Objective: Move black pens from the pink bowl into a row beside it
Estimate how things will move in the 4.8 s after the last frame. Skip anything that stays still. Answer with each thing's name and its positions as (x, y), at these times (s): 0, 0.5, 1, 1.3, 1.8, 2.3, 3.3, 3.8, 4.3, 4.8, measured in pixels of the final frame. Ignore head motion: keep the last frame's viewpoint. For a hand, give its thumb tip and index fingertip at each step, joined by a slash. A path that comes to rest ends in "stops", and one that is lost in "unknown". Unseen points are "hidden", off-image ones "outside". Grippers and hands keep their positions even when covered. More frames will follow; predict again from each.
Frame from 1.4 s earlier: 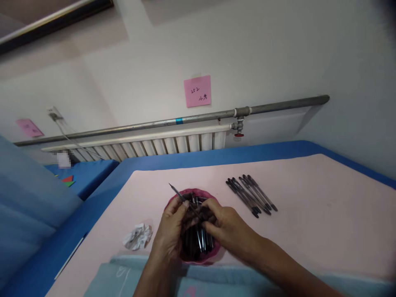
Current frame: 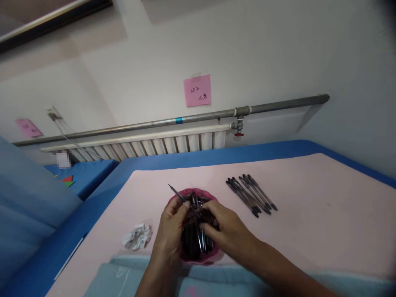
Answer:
black pen with clear barrel: (187, 204) (186, 203) (188, 204) (205, 196) (214, 192) (213, 192) (212, 193) (215, 191) (221, 190) (219, 191)
left hand: (191, 201)/(191, 197) (191, 201)/(192, 197) (194, 204)/(196, 200) (181, 199)/(183, 193) (169, 206)/(173, 202) (186, 222)/(191, 219) (163, 206)/(168, 204) (170, 206)/(175, 205) (173, 208)/(179, 207) (200, 249)/(201, 245)
right hand: (206, 222)/(199, 213) (206, 222)/(198, 213) (204, 223)/(200, 215) (210, 209)/(208, 203) (214, 204)/(214, 201) (213, 204)/(214, 202) (212, 205)/(214, 202) (215, 201)/(216, 199) (220, 197)/(222, 194) (218, 197)/(220, 196)

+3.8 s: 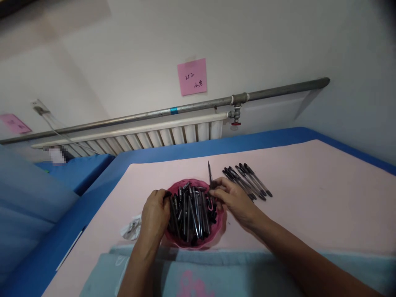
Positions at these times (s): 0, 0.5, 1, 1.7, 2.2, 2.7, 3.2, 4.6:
black pen with clear barrel: (211, 181) (217, 179) (215, 180) (215, 182) (193, 203) (186, 206) (191, 207) (198, 192)
left hand: (166, 197)/(171, 196) (170, 199)/(175, 197) (196, 236)/(198, 233) (183, 236)/(192, 233) (170, 194)/(170, 184) (174, 193)/(173, 187) (186, 200)/(186, 200) (180, 214)/(184, 209)
right hand: (211, 190)/(212, 188) (216, 186)/(218, 183) (214, 187)/(216, 185) (214, 187)/(214, 186) (202, 215)/(196, 211) (201, 221)/(195, 219) (200, 219)/(193, 217) (202, 204)/(198, 199)

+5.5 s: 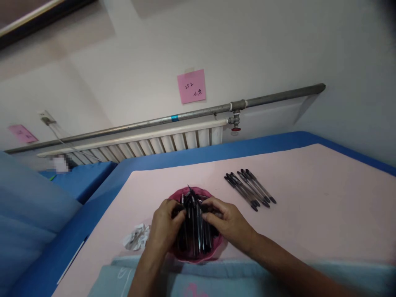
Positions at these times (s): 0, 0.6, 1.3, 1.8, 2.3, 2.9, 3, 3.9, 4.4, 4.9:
black pen with clear barrel: (198, 202) (194, 207) (192, 214) (191, 217) (193, 213) (193, 213) (193, 212) (194, 214) stops
left hand: (184, 211)/(185, 212) (178, 205)/(178, 202) (179, 212)/(179, 213) (180, 207)/(178, 212) (178, 197)/(180, 200) (180, 200)/(179, 200) (179, 198)/(179, 196) (183, 199)/(181, 201) (187, 203)/(188, 198) (190, 204)/(192, 200)
right hand: (205, 214)/(198, 209) (209, 211)/(201, 207) (208, 217)/(200, 217) (203, 225)/(195, 223) (201, 220)/(191, 217) (201, 218)/(192, 216) (201, 218)/(192, 216) (201, 220)/(194, 219) (202, 218)/(197, 219) (201, 220)/(195, 213)

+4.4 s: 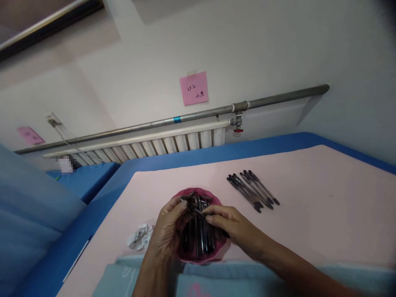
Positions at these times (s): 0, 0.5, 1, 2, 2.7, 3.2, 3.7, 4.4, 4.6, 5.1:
black pen with clear barrel: (200, 213) (199, 215) (214, 194) (192, 208) (206, 201) (262, 186) stops
left hand: (190, 203)/(191, 198) (193, 205)/(195, 200) (175, 207)/(174, 207) (172, 194)/(169, 196) (188, 201)/(187, 197) (187, 200)/(187, 200) (192, 207)/(193, 208) (166, 202)/(169, 200) (169, 207)/(171, 206) (180, 223)/(179, 222)
right hand: (205, 219)/(200, 219) (204, 220)/(199, 214) (215, 198)/(210, 199) (206, 221)/(198, 220) (213, 209)/(205, 204) (260, 185)/(260, 189) (232, 193)/(229, 195) (218, 214)/(211, 214) (211, 225)/(204, 226) (210, 224)/(206, 228)

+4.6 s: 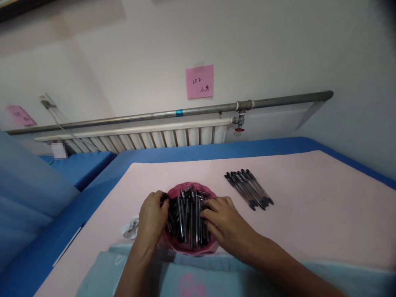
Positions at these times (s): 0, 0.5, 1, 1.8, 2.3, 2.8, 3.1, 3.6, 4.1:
left hand: (167, 198)/(169, 198) (177, 215)/(175, 214) (179, 214)/(178, 215) (178, 192)/(175, 194) (177, 190)/(172, 188) (177, 189)/(172, 187) (176, 189)/(173, 188) stops
right hand: (208, 219)/(200, 219) (207, 218)/(203, 221) (204, 224)/(200, 224) (208, 215)/(198, 208) (206, 218)/(194, 211) (206, 218)/(193, 212) stops

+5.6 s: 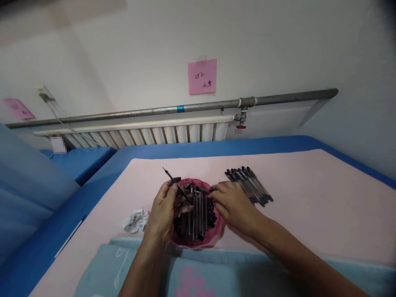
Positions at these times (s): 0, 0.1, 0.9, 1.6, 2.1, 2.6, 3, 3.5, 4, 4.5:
black pen with clear barrel: (179, 188) (180, 188) (183, 190) (181, 188) (192, 194) (192, 194) (193, 194) (187, 193) stops
left hand: (179, 183)/(180, 180) (180, 184)/(181, 180) (182, 187)/(185, 182) (186, 187)/(183, 182) (194, 192)/(195, 184) (195, 193)/(195, 186) (197, 194)/(198, 186) (190, 189)/(189, 189) stops
right hand: (215, 200)/(210, 201) (213, 203)/(209, 204) (217, 206)/(214, 207) (208, 211)/(199, 198) (208, 219)/(191, 196) (209, 217)/(190, 195) (207, 215)/(190, 189) (207, 205)/(202, 202) (206, 205)/(199, 197) (207, 206)/(199, 197)

